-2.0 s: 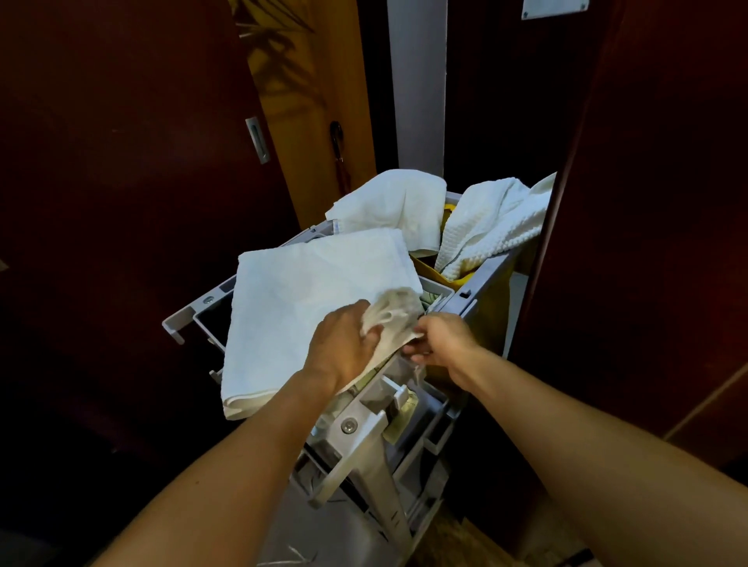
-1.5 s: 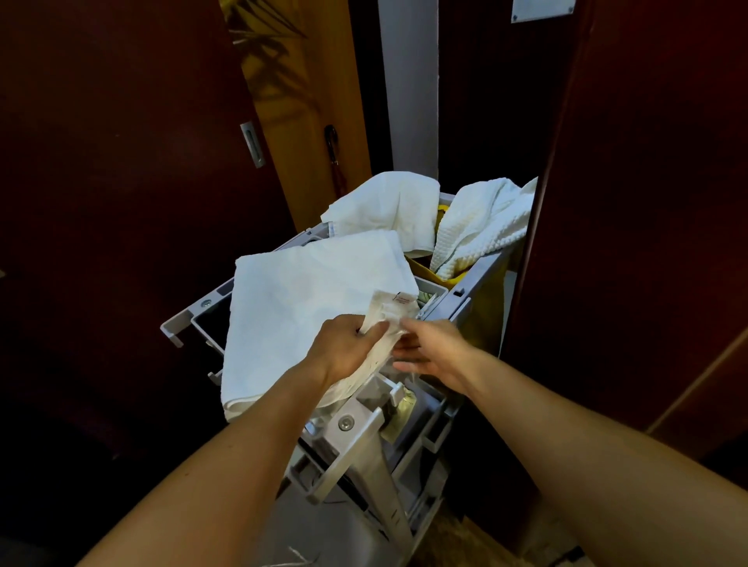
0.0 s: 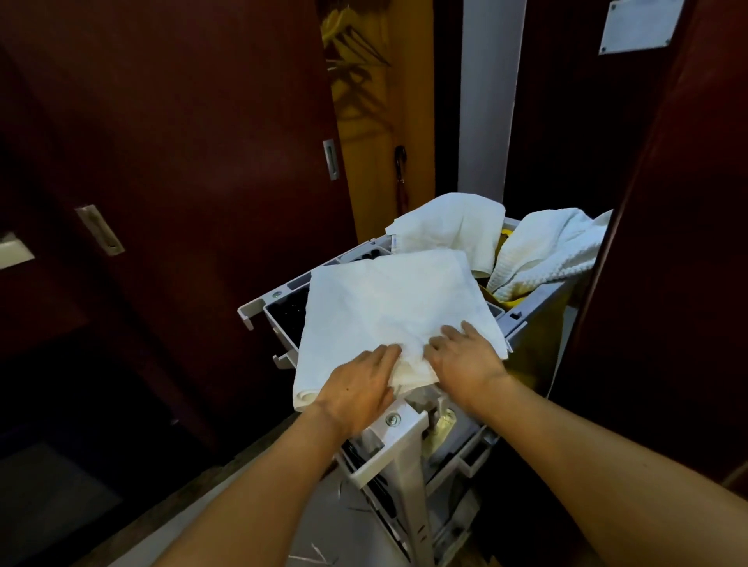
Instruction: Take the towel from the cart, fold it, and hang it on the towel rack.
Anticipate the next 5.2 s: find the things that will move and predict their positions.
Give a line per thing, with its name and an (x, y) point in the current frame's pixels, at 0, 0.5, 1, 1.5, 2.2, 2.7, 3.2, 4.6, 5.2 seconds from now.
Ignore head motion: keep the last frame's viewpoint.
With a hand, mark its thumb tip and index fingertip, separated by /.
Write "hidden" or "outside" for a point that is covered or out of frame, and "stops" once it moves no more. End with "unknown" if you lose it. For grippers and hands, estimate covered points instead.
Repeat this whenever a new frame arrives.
thick white towel: (392, 316) (394, 319) (393, 312) (391, 307) (379, 300) (381, 290) (384, 297) (389, 291) (373, 252)
left hand: (395, 386)/(400, 348) (374, 410)/(351, 343) (362, 380)/(367, 339) (323, 367)/(331, 339) (301, 288)/(306, 278) (317, 259)/(316, 259) (331, 279)/(306, 265) (355, 320)/(361, 285) (333, 274)/(323, 241)
right hand: (441, 373)/(426, 342) (458, 360)/(457, 340) (447, 343)/(440, 316) (463, 357)/(453, 334) (462, 280)/(465, 269) (456, 257)/(461, 254) (450, 267)/(450, 252) (427, 320)/(415, 281) (426, 263)/(413, 225)

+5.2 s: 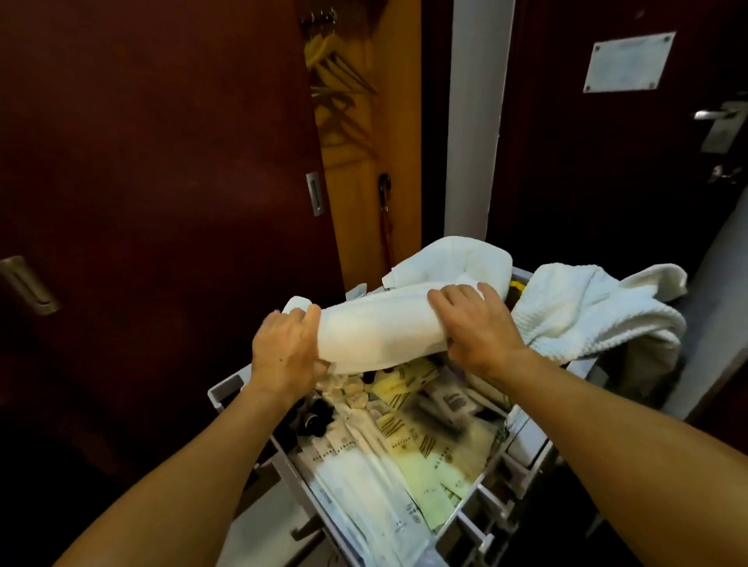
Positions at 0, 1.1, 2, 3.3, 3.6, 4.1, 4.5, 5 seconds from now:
thick white towel: (380, 331) (373, 373) hidden hidden hidden hidden hidden hidden
left hand: (330, 359)/(317, 317) (269, 385)/(250, 329) outside unknown
right hand: (446, 344)/(429, 298) (503, 396)/(484, 337) unknown

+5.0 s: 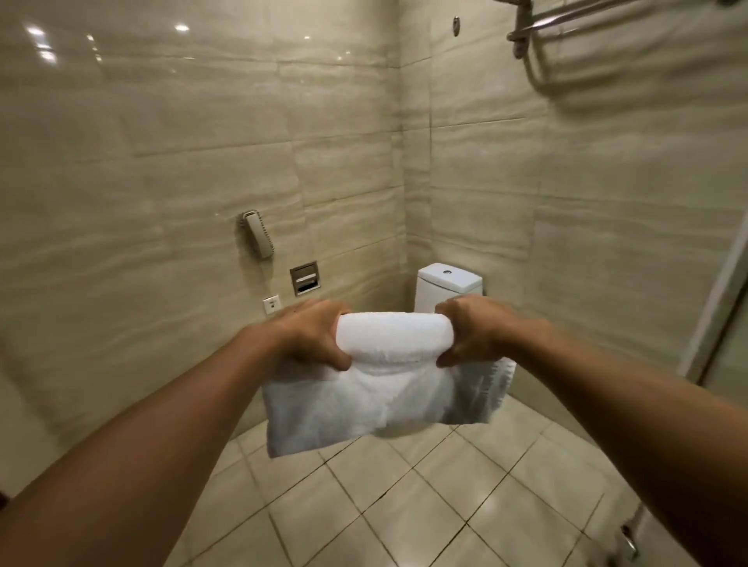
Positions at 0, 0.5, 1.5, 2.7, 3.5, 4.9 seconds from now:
thick white towel: (392, 372) (397, 264) (495, 160) (513, 62) outside outside
left hand: (348, 363)/(351, 333) (359, 268)/(364, 237) (469, 157)/(468, 132) (494, 54)/(491, 32) outside outside
right hand: (436, 366)/(438, 334) (451, 251)/(448, 225) (545, 148)/(548, 127) (556, 36)/(554, 19) outside outside

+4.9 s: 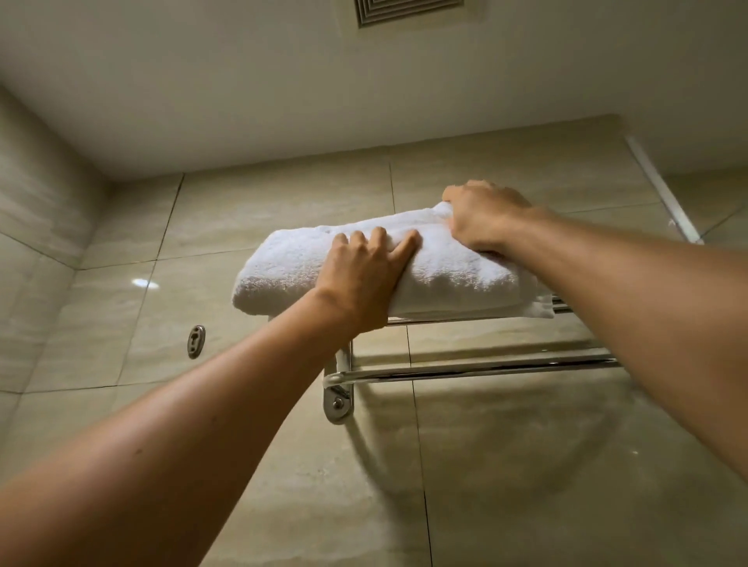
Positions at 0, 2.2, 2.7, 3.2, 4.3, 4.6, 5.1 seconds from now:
thick white towel: (403, 267) hidden (376, 263) (376, 263) hidden hidden hidden

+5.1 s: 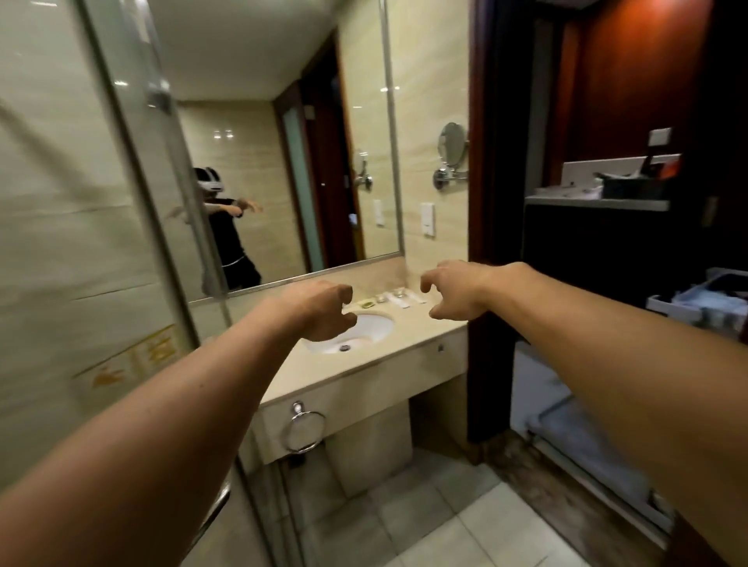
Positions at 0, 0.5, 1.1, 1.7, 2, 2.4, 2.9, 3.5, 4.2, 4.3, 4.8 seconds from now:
left hand: (356, 313)/(350, 298) (467, 267)/(461, 258) (542, 237)/(544, 230) (625, 239)/(633, 233) (688, 232)/(694, 228) outside outside outside outside outside outside
right hand: (430, 310)/(419, 288) (519, 271)/(513, 257) (587, 249)/(591, 237) (668, 249)/(679, 240) (726, 241)/(742, 233) outside outside outside outside outside outside

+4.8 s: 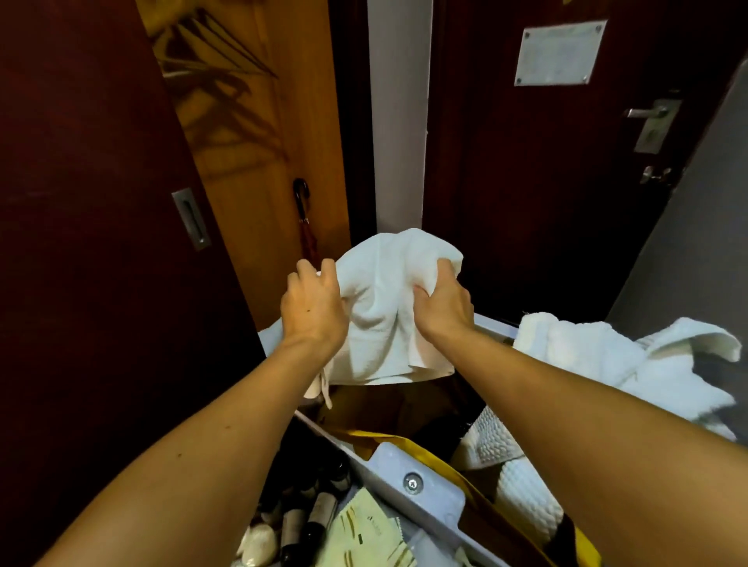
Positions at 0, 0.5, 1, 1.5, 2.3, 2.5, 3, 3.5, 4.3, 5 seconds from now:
white towel with blue mark: (383, 306) (282, 389) outside outside outside outside outside outside outside outside
left hand: (339, 294)/(327, 271) (193, 337)/(148, 301) outside outside outside outside outside outside outside outside
right hand: (422, 285)/(435, 266) (395, 284)/(405, 238) outside/(523, 563) outside unknown

